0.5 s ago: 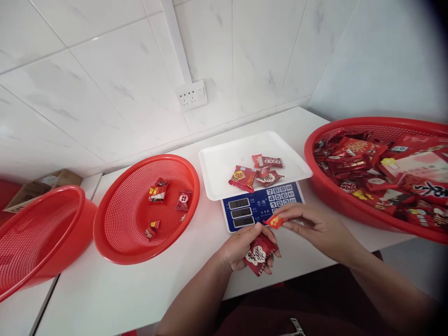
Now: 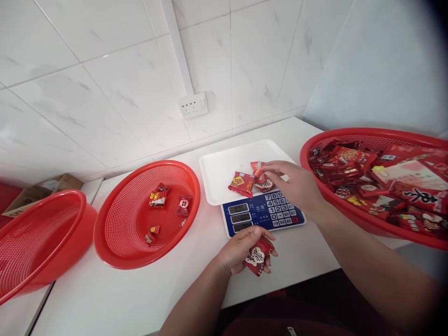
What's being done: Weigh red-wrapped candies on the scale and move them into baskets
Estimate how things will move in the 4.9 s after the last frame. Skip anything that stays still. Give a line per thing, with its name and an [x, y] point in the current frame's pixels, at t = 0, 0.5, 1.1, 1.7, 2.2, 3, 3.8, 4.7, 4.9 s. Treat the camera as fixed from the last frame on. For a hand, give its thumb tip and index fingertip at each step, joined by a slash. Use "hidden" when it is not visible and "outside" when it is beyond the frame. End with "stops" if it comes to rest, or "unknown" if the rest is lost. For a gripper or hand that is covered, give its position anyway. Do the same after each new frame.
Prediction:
bunch of red candy packets: [258, 255] [273, 265] [271, 267] [276, 258] stops
small red-orange candy: hidden hidden hidden [299, 238] [258, 165] [260, 159] stops
left hand: [261, 227]/[272, 240] [288, 269]/[289, 251] [286, 270]/[278, 234] [287, 261]/[284, 244] [286, 262]/[282, 245] [288, 256]/[283, 243] stops
right hand: [269, 172]/[263, 169] [294, 235]/[289, 232] [277, 258]/[268, 249] [286, 234]/[281, 238] [274, 167]/[264, 159] [394, 169]/[377, 158] [354, 175]/[335, 173] [364, 172]/[348, 173] [357, 181]/[340, 174]

